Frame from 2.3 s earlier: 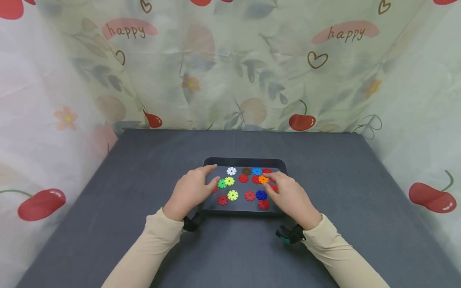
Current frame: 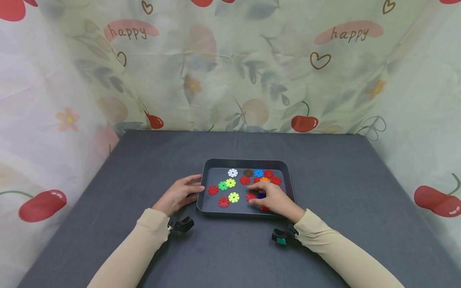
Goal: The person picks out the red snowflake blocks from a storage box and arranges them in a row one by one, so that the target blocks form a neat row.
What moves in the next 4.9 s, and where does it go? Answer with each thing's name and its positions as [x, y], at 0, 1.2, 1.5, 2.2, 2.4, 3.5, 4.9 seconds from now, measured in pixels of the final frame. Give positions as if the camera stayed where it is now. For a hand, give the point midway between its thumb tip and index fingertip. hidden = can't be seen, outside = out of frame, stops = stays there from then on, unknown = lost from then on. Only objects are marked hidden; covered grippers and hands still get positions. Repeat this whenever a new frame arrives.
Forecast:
red snowflake block: [251, 198] [251, 198] [251, 196] [266, 181] [276, 171] [304, 169] [301, 178]
right hand: [246, 193] [245, 196] [245, 195] [261, 178] [270, 170] [298, 167] [296, 176]

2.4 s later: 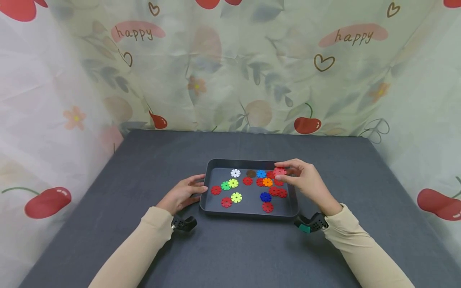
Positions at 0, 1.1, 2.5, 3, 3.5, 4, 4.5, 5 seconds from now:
red snowflake block: [279, 172] [307, 171] [304, 179] stops
right hand: [273, 171] [301, 168] [299, 178] [300, 178] [300, 179] [300, 178] [300, 166] [280, 170]

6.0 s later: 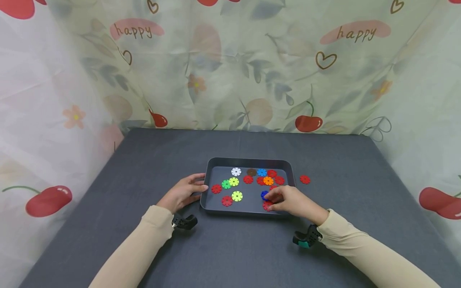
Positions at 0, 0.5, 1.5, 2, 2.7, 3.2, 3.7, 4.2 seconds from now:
red snowflake block: [267, 206] [267, 207] [266, 208] [265, 208] [264, 208] [268, 202] [283, 178] [304, 168]
right hand: [265, 202] [264, 204] [266, 206] [265, 206] [264, 206] [266, 200] [280, 177] [300, 167]

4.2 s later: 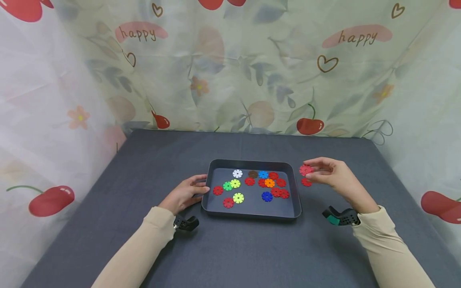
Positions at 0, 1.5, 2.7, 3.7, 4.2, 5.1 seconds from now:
red snowflake block: [305, 170] [318, 182] stops
right hand: [302, 169] [313, 180] [312, 181] [312, 181] [311, 166] [244, 167]

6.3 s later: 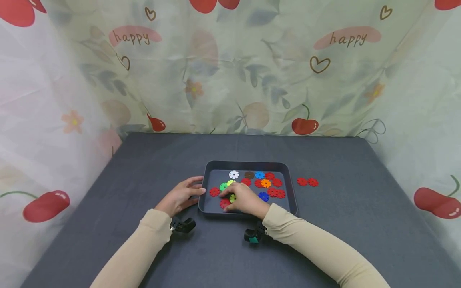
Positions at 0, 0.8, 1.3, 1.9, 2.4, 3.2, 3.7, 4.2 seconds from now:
red snowflake block: [225, 203] [224, 206] [224, 205] [226, 204] [236, 188] [274, 171] [297, 169] [314, 169]
right hand: [222, 201] [222, 203] [222, 204] [224, 203] [233, 187] [269, 169] [291, 167] [308, 167]

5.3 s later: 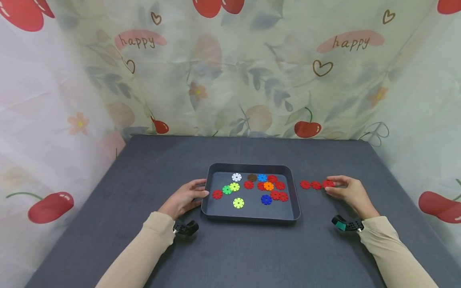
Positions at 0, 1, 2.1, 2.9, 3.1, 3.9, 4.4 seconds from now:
right hand: [322, 182] [321, 183] [320, 184] [321, 182] [319, 176] [265, 159] [247, 178]

